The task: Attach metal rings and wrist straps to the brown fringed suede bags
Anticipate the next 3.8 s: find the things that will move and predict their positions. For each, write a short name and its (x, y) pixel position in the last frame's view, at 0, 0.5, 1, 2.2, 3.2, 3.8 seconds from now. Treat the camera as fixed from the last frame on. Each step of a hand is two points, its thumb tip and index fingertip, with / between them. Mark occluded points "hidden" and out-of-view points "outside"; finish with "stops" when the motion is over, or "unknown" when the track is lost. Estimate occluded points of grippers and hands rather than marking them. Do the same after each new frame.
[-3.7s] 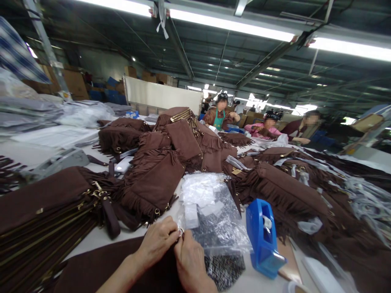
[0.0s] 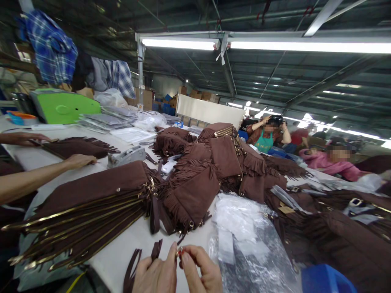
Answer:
brown fringed suede bag: (154, 282) (153, 287) (154, 292) outside outside outside
brown wrist strap with gold clasp: (173, 243) (186, 260) (183, 256) (177, 265) (175, 276) hidden

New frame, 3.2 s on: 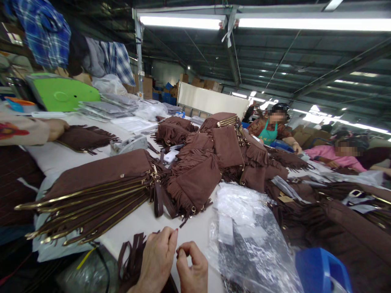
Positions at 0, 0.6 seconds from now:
left hand: (176, 234)/(173, 246) (179, 226)/(171, 241)

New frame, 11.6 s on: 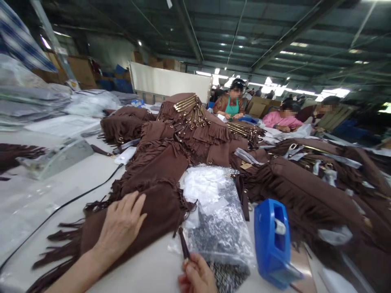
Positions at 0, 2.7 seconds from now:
brown fringed suede bag: (137, 221) (118, 242)

